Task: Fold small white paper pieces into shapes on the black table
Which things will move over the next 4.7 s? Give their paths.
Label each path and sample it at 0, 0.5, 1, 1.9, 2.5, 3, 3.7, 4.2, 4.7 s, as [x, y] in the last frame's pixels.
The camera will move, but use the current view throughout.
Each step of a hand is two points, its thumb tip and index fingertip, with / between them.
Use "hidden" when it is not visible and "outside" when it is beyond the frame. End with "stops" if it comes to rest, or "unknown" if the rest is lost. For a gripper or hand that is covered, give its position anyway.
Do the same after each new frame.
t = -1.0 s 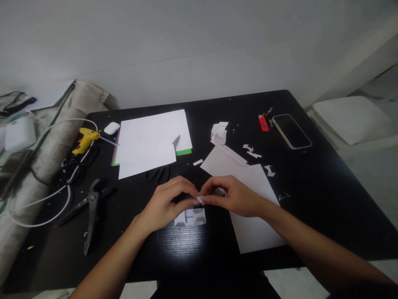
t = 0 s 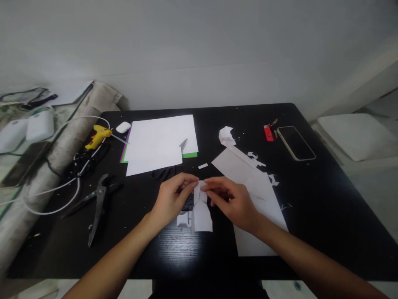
small creased white paper piece: [202, 208] [204, 217] [196, 209] [194, 207] [192, 210] [192, 211] [203, 214] [194, 211] [194, 211]
left hand: [195, 183]/[198, 182] [198, 185]/[197, 185] [196, 192]/[198, 185] [199, 191]/[199, 188] [200, 191]/[197, 190] [202, 192]/[201, 191] [199, 190]/[197, 195] [202, 193]/[201, 195] [200, 193]/[198, 197]
right hand: [207, 193]/[203, 183] [204, 193]/[204, 190] [208, 186]/[205, 183] [209, 190]/[203, 189] stops

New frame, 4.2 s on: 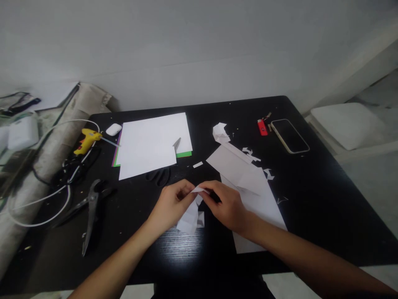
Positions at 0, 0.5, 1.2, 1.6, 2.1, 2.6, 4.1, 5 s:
small creased white paper piece: [190, 212] [190, 212] [191, 193] [185, 200] [190, 192] [191, 192] [188, 207] [193, 216]
left hand: [198, 192]/[197, 195] [196, 192]/[195, 197] [189, 187]/[194, 188] [186, 189]/[192, 187] [187, 190]/[192, 188] [189, 190]/[193, 189] [194, 193]/[195, 191] [194, 192]/[194, 195]
right hand: [203, 191]/[198, 189] [204, 191]/[198, 189] [199, 193]/[196, 187] [196, 196]/[195, 186] [196, 196]/[195, 185] [197, 193]/[195, 185] [202, 193]/[193, 184] [198, 191]/[195, 187]

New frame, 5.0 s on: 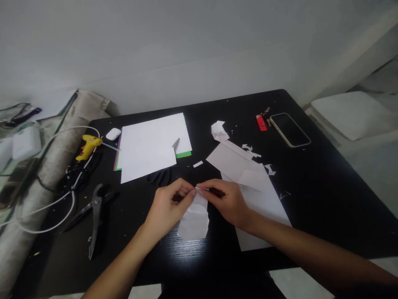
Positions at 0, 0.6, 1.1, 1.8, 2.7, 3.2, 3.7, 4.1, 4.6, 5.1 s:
small creased white paper piece: [195, 216] [195, 216] [211, 208] [211, 199] [203, 221] [194, 221] [193, 221] [195, 220] [221, 207] [221, 210]
left hand: [195, 192]/[195, 195] [195, 192]/[194, 195] [191, 188]/[195, 186] [191, 195]/[200, 190] [195, 199]/[198, 181] [198, 193]/[199, 193] [197, 192]/[197, 194] [198, 190]/[196, 190] stops
right hand: [199, 191]/[196, 187] [198, 191]/[197, 188] [200, 188]/[199, 186] [200, 190]/[202, 187] [203, 190]/[205, 189] [204, 191]/[201, 192] [202, 191]/[200, 188] [203, 190]/[201, 190] [202, 188]/[200, 180] [202, 191]/[204, 186]

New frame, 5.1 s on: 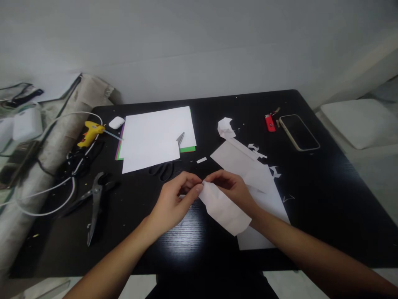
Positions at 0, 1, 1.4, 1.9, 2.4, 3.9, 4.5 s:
small creased white paper piece: [224, 208] [223, 211] [222, 212] [218, 213] [217, 212] [201, 200] [198, 196]

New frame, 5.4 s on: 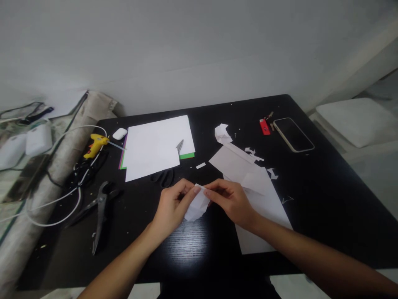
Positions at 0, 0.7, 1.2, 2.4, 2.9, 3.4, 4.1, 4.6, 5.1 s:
small creased white paper piece: [197, 203] [197, 203] [196, 204] [192, 205] [192, 207] [188, 207] [199, 216] [209, 212] [201, 207]
left hand: [198, 188]/[196, 196] [199, 189]/[196, 196] [198, 189]/[197, 195] [192, 184]/[191, 191] [199, 188]/[197, 194] [197, 185]/[192, 194] [194, 183]/[196, 188] [200, 196]/[203, 187] [195, 190]/[196, 190]
right hand: [202, 192]/[202, 192] [203, 191]/[202, 193] [202, 194]/[200, 194] [201, 192]/[202, 200] [199, 194]/[201, 201] [199, 195]/[203, 200] [203, 190]/[202, 190] [205, 187]/[202, 186] [211, 195]/[199, 181]

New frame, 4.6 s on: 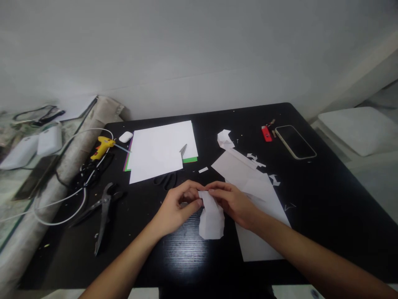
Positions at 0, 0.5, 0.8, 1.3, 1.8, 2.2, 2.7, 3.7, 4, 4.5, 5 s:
small creased white paper piece: [211, 216] [203, 211] [203, 211] [212, 188] [203, 186] [205, 188] [196, 179] [192, 175] [193, 180] stops
left hand: [203, 200]/[205, 191] [197, 194]/[198, 193] [197, 191]/[195, 193] [202, 191]/[200, 199] [201, 188]/[196, 198] [201, 189]/[197, 192] [196, 187]/[189, 185] [194, 188]/[196, 178] [194, 188]/[195, 179] [197, 190]/[195, 183] [196, 192]/[201, 193]
right hand: [208, 191]/[205, 190] [214, 199]/[202, 185] [208, 205]/[204, 193] [210, 186]/[205, 189] [203, 199]/[201, 192] [203, 196]/[203, 189] [204, 198]/[214, 187] [207, 195]/[204, 178] [203, 198]/[206, 179] [204, 200]/[205, 177] [203, 202]/[206, 184]

